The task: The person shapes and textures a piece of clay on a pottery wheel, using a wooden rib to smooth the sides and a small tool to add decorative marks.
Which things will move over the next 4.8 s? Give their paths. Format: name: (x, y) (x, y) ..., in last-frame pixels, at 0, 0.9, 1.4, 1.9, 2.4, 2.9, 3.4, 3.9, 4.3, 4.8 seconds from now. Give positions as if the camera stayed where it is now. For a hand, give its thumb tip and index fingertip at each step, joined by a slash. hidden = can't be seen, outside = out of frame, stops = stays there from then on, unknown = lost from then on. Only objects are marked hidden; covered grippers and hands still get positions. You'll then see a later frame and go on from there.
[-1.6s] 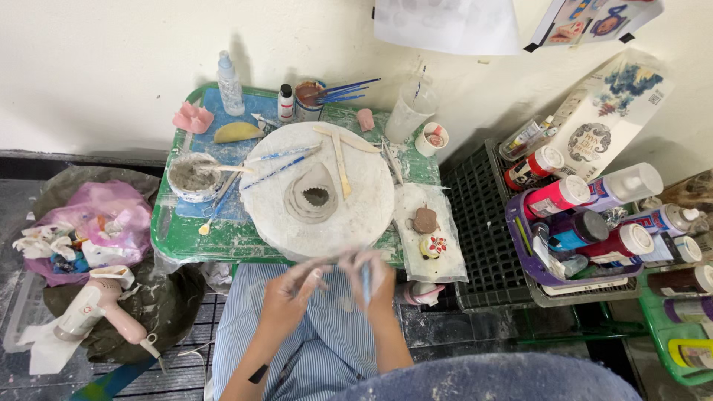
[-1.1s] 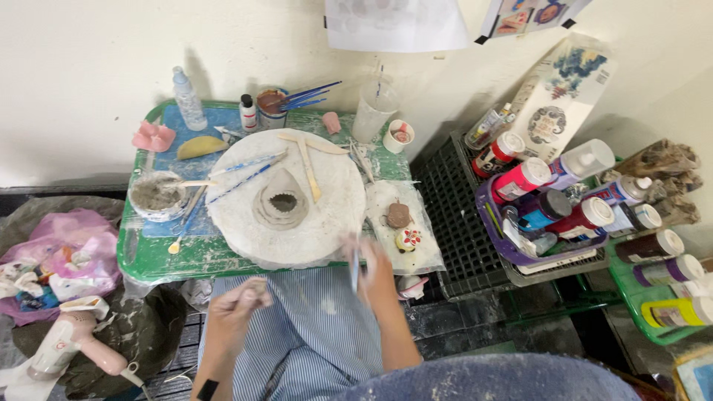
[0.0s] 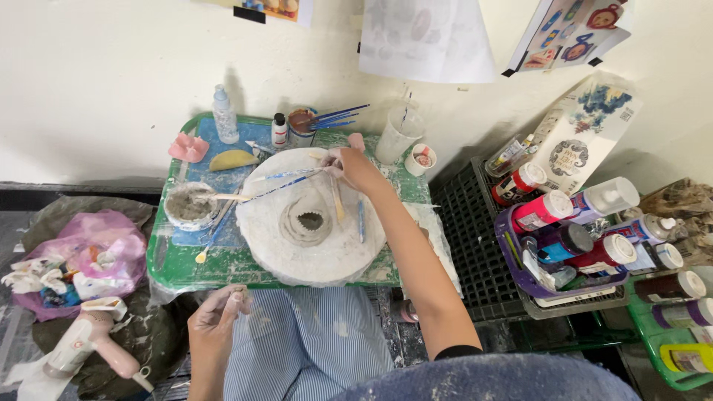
thin blue paintbrush: (285, 174) (308, 168) (318, 164) (433, 115) (409, 123) (393, 113) stops
thick blue clay-stained brush: (281, 186) (281, 186) (281, 186) (281, 186) (281, 186) (281, 186) (281, 186) (281, 186) (293, 171) (346, 295)
small gray clay piece: (238, 295) (249, 287) (247, 284) (250, 281) (249, 283) (290, 289) (323, 296) (395, 267) (377, 274) (361, 285)
left hand: (238, 295)/(242, 286) (250, 286)/(255, 280) (247, 285)/(250, 278) (248, 281)/(253, 275) (248, 281)/(253, 275) (293, 293)/(294, 282) (325, 296)/(324, 295) (263, 174)/(266, 162) (268, 168)/(272, 166) (336, 313)/(341, 300)
right hand: (328, 170)/(328, 165) (334, 178)/(332, 166) (333, 159)/(335, 155) (412, 131)/(411, 127) (415, 140)/(425, 119) (345, 269)/(348, 254) (326, 305)/(328, 287) (401, 271)/(404, 253) (384, 275)/(377, 263) (363, 288)/(353, 272)

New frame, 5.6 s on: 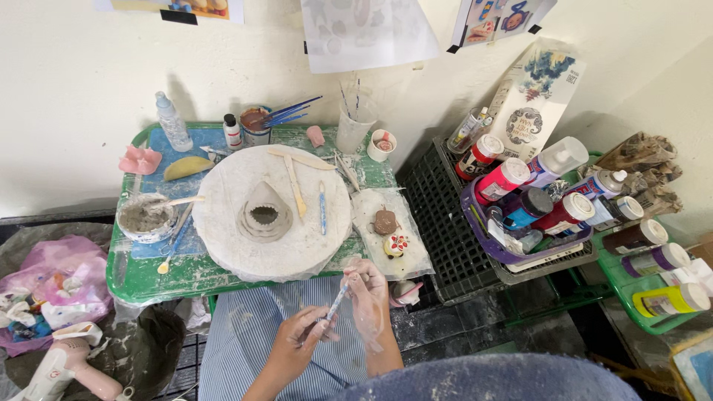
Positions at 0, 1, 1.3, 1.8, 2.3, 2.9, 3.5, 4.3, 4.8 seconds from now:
thick blue clay-stained brush: (335, 304) (319, 299) (317, 299) (321, 299) stops
small gray clay piece: (359, 275) (362, 270) (353, 265) (345, 269) (349, 270) (353, 273) (356, 269) (369, 261) (357, 276)
left hand: (325, 323)/(335, 315) (312, 317)/(323, 308) (310, 316)/(323, 310) (308, 316)/(326, 313) (312, 318)/(328, 320) (310, 314)/(327, 323) (311, 317)/(328, 318) (309, 317)/(320, 309) (311, 321)/(323, 314)
right hand: (353, 273)/(351, 274) (361, 263)/(362, 263) (359, 265)/(348, 264) (341, 269)/(338, 257) (346, 277)/(345, 258) (342, 276)/(354, 266) (354, 271)/(354, 264) (367, 266)/(374, 255) (348, 275)/(345, 272)

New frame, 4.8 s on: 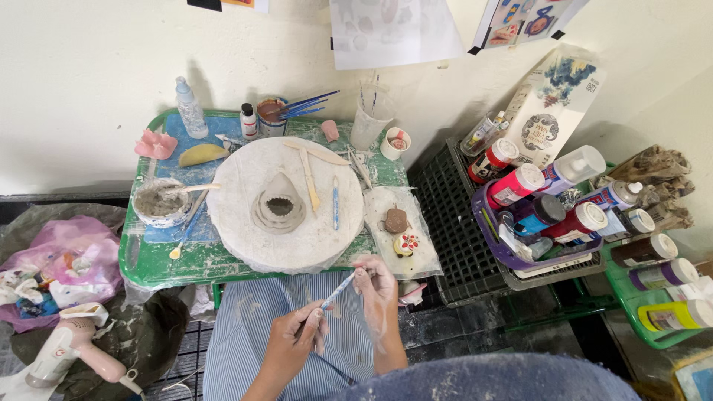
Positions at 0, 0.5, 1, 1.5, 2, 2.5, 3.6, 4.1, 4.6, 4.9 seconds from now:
thick blue clay-stained brush: (332, 296) (339, 297) (323, 293) (293, 291) (304, 291) (314, 293) (325, 305) (220, 247) (215, 204) (215, 204)
small gray clay piece: (367, 271) (370, 274) (368, 274) (371, 267) (361, 275) (364, 277) (381, 274) (379, 264) (357, 263) (327, 284)
left hand: (319, 313)/(331, 307) (320, 315)/(331, 311) (310, 311)/(316, 299) (290, 305)/(292, 289) (301, 308)/(300, 293) (307, 309)/(307, 295) (313, 321)/(314, 312) (223, 264)/(216, 257) (255, 269)/(248, 256) (319, 299)/(313, 279)
right hand: (357, 270)/(355, 267) (372, 267)/(361, 268) (375, 266)/(373, 274) (369, 266)/(365, 255) (378, 266)/(357, 274) (372, 266)/(360, 274) (370, 266)/(381, 269) (378, 258)/(377, 255) (361, 261)/(349, 253) (331, 272)/(320, 274)

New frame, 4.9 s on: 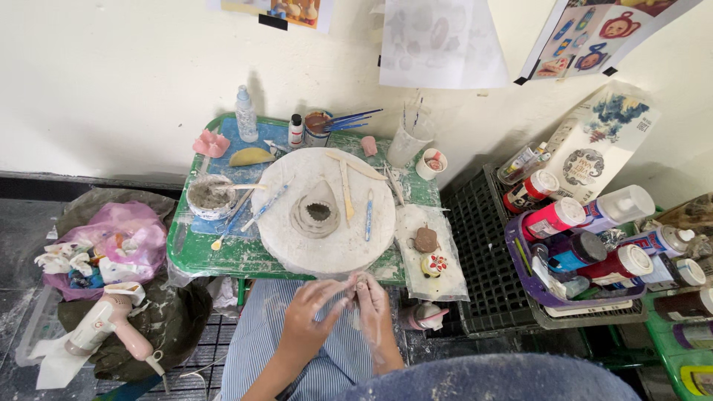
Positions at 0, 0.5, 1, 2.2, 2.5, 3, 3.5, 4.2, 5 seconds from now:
wooden spatula modeling tool: (346, 192) (346, 192) (346, 192) (342, 182) (350, 183) (380, 182) (374, 255) (371, 261) (378, 255)
flat wooden clay knife: (356, 166) (356, 166) (356, 166) (356, 166) (357, 171) (383, 208) stops
small gray clay piece: (353, 291) (333, 295) (302, 296) hidden hidden hidden (352, 256) (351, 258) (348, 248)
left hand: (344, 304)/(341, 284) (334, 303)/(335, 291) (313, 305)/(302, 286) (317, 295)/(311, 285) (307, 290)/(300, 283) (349, 263)/(345, 250) (357, 267)/(355, 242) (366, 255)/(369, 247) (366, 245)/(366, 242)
right hand: (358, 279)/(347, 280) (340, 292)/(331, 286) (372, 261)/(360, 253) (355, 193)/(356, 182) (356, 188)/(358, 181) (381, 196)/(381, 187) (373, 262)/(369, 249) (370, 265)/(370, 263) (379, 264)/(379, 255)

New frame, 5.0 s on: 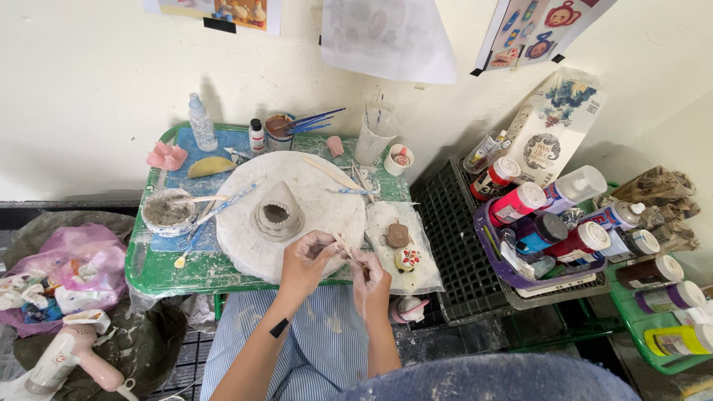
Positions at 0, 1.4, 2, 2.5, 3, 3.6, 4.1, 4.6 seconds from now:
wooden spatula modeling tool: (350, 255) (312, 238) (297, 240) (313, 224) (300, 232) (291, 243) stops
small gray clay piece: (320, 251) (299, 253) (284, 253) (275, 253) (289, 251) (270, 246) (271, 249) (278, 249)
left hand: (337, 246)/(337, 243) (311, 258)/(305, 234) (298, 251)/(288, 234) (283, 259)/(272, 234) (300, 256)/(284, 231) (283, 241)/(286, 232) (290, 246)/(287, 237) (292, 245)/(283, 240)
right hand: (353, 263)/(352, 254) (323, 257)/(316, 251) (311, 255)/(307, 242) (322, 241)/(316, 232) (310, 246)/(306, 236) (303, 248)/(301, 238) (307, 250)/(306, 244) (308, 250)/(310, 248)

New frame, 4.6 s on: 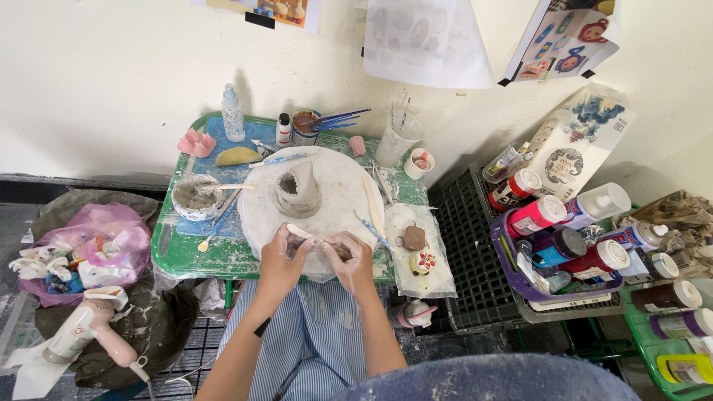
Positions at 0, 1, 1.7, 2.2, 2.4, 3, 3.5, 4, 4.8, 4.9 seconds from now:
wooden spatula modeling tool: (312, 237) (292, 241) (283, 243) (280, 241) (277, 248) (325, 239) (335, 240) (335, 242) (344, 238) (344, 239)
small gray clay piece: (297, 243) (336, 242) (352, 243) (342, 241) (345, 232) (332, 229) (322, 246) (322, 249) (313, 237) (313, 239)
left hand: (311, 240)/(303, 234) (276, 234)/(278, 226) (264, 231)/(269, 218) (262, 236)/(264, 223) (260, 239)/(265, 227) (319, 246)/(319, 238) (328, 247)/(327, 248) (329, 247)/(327, 253) (320, 238)/(314, 226) (321, 239)/(316, 227)
right hand: (326, 246)/(328, 244) (333, 246)/(329, 238) (339, 242)/(343, 232) (340, 249)/(339, 244) (337, 239)/(339, 233) (335, 258)/(332, 251) (342, 255)/(344, 259) (343, 257)/(346, 257) (347, 250)/(344, 249) (347, 250)/(345, 248)

